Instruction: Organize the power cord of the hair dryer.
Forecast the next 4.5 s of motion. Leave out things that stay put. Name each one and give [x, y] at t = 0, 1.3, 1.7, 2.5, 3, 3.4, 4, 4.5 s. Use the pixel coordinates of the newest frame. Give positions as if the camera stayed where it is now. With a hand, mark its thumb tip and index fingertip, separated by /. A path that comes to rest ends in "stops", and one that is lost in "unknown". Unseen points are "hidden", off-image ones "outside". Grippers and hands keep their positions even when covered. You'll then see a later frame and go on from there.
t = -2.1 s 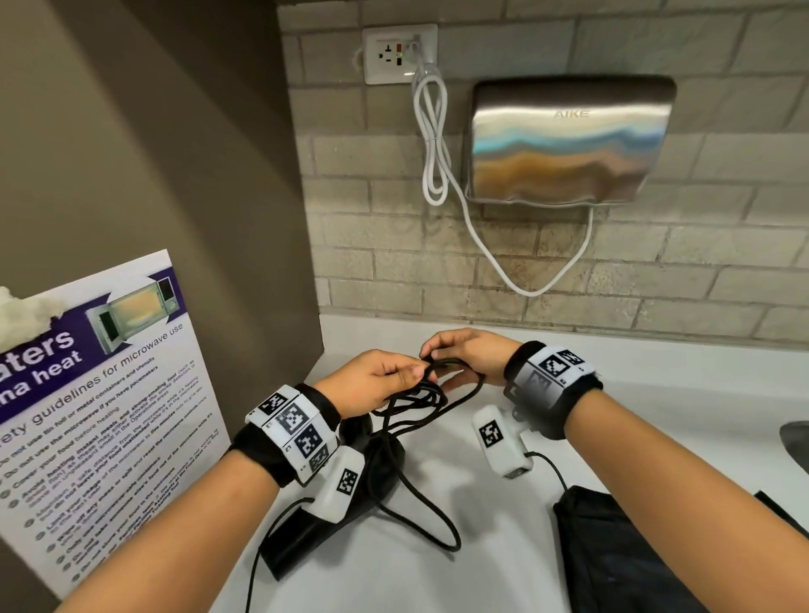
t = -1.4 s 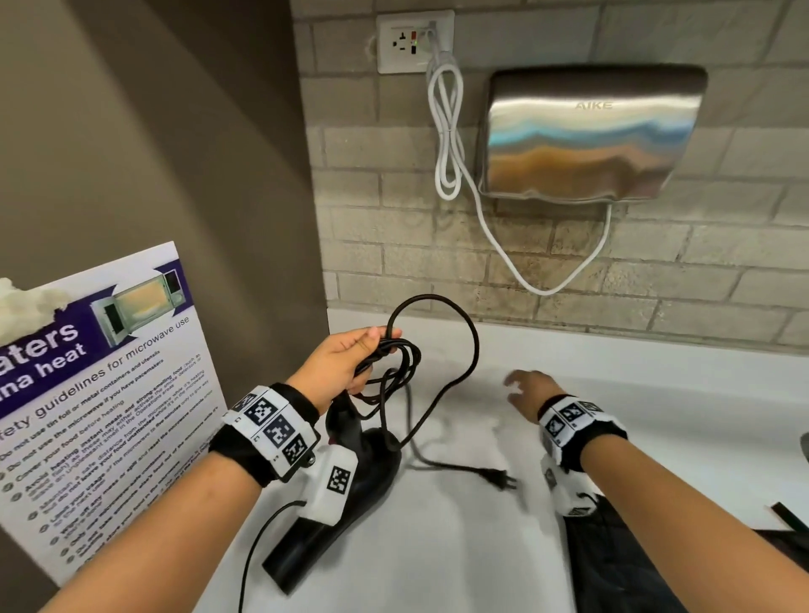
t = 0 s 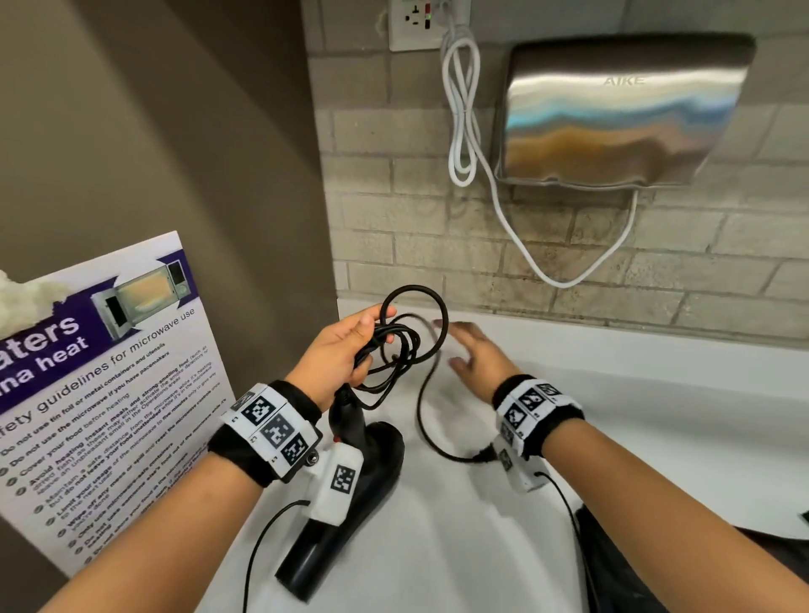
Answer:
left hand: [367, 313]/[394, 307] [384, 325]/[412, 318] [380, 331]/[393, 346] [386, 337]/[398, 309] [368, 322]/[373, 302] [373, 320]/[378, 300] [382, 325]/[389, 306] [375, 323]/[386, 309]
right hand: [452, 360]/[438, 319] [409, 382]/[398, 383] [419, 360]/[403, 350] [398, 273]/[397, 277] [429, 352]/[425, 366] [477, 363]/[461, 378] [452, 423]/[455, 434] [471, 315]/[456, 316]

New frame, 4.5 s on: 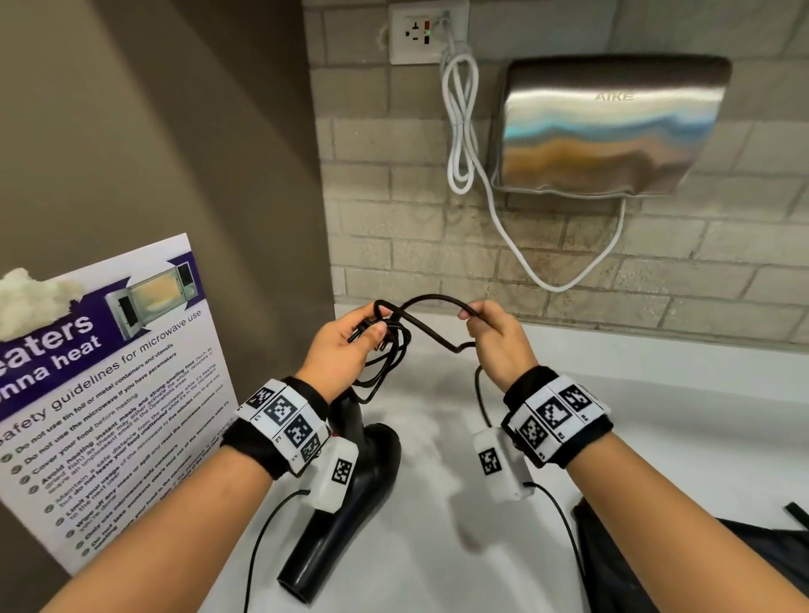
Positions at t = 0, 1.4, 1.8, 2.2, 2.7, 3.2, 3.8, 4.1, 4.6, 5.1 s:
black hair dryer with power cord: [374, 449] [385, 450] [395, 454] [392, 456] [383, 455] [383, 451] [385, 449] [380, 451] stops
left hand: [380, 324]/[391, 310] [400, 316]/[412, 303] [427, 333]/[438, 318] [436, 356]/[451, 335] [421, 362]/[441, 337] [409, 347]/[428, 327] [402, 335]/[418, 310] [389, 338]/[399, 306] [371, 329]/[394, 322] [383, 330]/[405, 334]
right hand: [472, 316]/[458, 318] [456, 341]/[445, 345] [433, 365]/[444, 369] [426, 371]/[409, 350] [462, 361]/[455, 362] [525, 362]/[522, 366] [432, 382]/[403, 351] [396, 388]/[368, 374] [494, 390]/[492, 381] [422, 387]/[410, 398]

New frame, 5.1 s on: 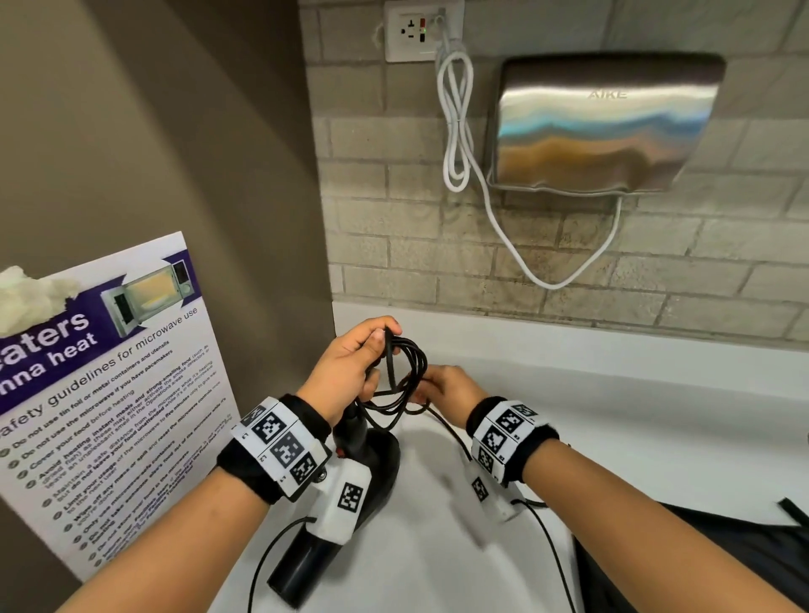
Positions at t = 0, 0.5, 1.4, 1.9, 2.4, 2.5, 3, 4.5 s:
left hand: [378, 328]/[400, 332] [386, 336]/[400, 348] [402, 344]/[406, 323] [369, 329]/[375, 322] [360, 324]/[367, 318] [361, 325]/[367, 318] [383, 328]/[389, 322] [378, 325]/[398, 322]
right hand: [418, 384]/[406, 394] [413, 386]/[401, 386] [420, 286]/[410, 286] [445, 342]/[441, 346] [436, 307]/[423, 284] [455, 335]/[452, 306] [456, 456]/[474, 441] [394, 360]/[385, 335]

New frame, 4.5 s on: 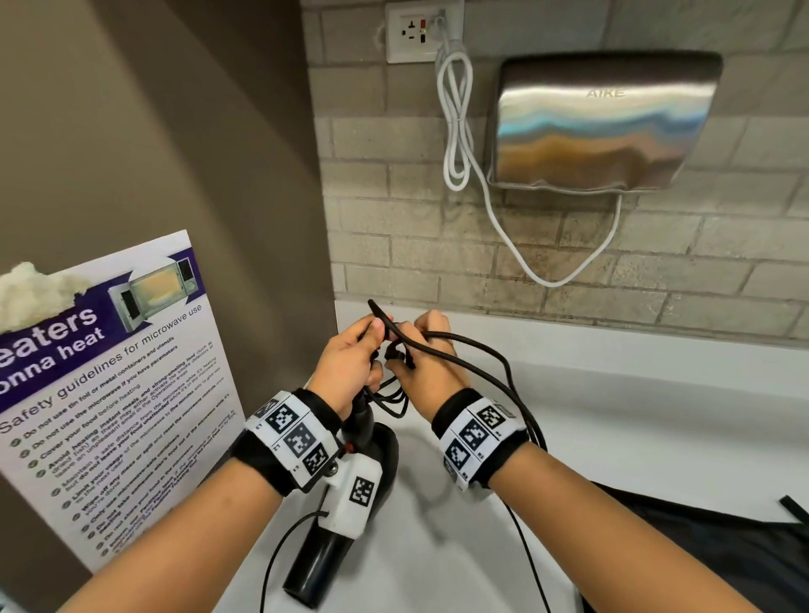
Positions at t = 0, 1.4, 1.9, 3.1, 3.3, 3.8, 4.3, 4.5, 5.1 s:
left hand: [378, 322]/[398, 318] [358, 311]/[367, 299] [365, 316]/[382, 310] [381, 324]/[398, 316] [382, 324]/[398, 315] [366, 319]/[387, 325] [379, 324]/[391, 312] [378, 320]/[386, 291] [364, 321]/[384, 318]
right hand: [394, 356]/[385, 331] [445, 405]/[419, 401] [467, 417]/[463, 404] [390, 405]/[372, 392] [397, 400]/[391, 394] [502, 359]/[495, 361] [380, 415]/[370, 396] [380, 397]/[377, 372] [449, 369]/[438, 366]

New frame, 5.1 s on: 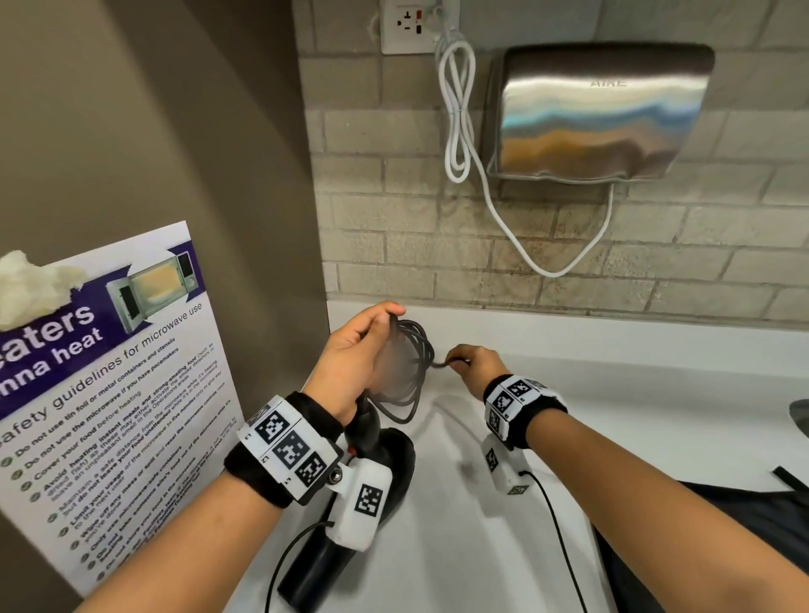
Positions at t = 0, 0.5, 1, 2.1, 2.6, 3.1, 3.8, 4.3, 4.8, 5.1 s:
left hand: [383, 313]/[405, 309] [393, 323]/[404, 310] [413, 333]/[418, 321] [393, 340]/[407, 312] [380, 315]/[399, 314] [372, 313]/[389, 311] [375, 312]/[392, 309] [364, 308]/[382, 310] [354, 303]/[368, 303] [365, 305]/[380, 303]
right hand: [456, 363]/[444, 361] [393, 353]/[401, 327] [393, 363]/[398, 339] [402, 266]/[398, 267] [392, 288]/[387, 288] [439, 294]/[426, 295] [482, 430]/[482, 419] [471, 323]/[482, 316] [453, 331]/[464, 314] [431, 341]/[444, 328]

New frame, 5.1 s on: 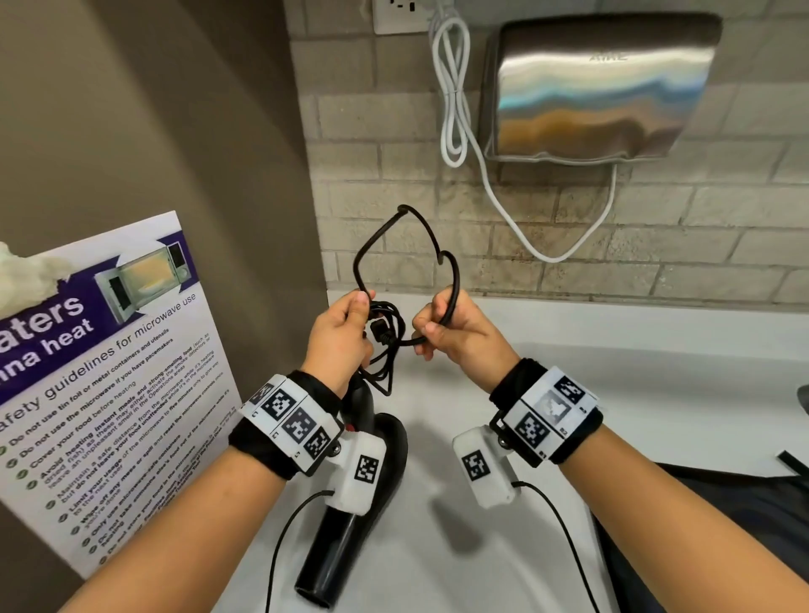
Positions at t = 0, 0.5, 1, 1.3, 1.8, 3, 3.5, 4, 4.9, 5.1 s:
black hair dryer with power cord: [389, 435] [392, 441] [388, 439] [387, 438] [387, 441] [383, 447] [384, 450] stops
left hand: [359, 293]/[375, 291] [391, 305]/[408, 288] [364, 291]/[389, 286] [371, 295]/[392, 282] [372, 296]/[393, 276] [379, 309]/[388, 311] [384, 313]/[393, 319] [402, 329]/[412, 311] [373, 309]/[381, 305] [372, 310]/[382, 305]
right hand: [425, 328]/[438, 314] [405, 342]/[401, 302] [466, 355]/[459, 363] [490, 385]/[483, 360] [391, 371]/[377, 364] [420, 338]/[409, 343] [419, 274]/[417, 278] [412, 257]/[409, 257] [511, 412]/[512, 409] [514, 370]/[505, 370]

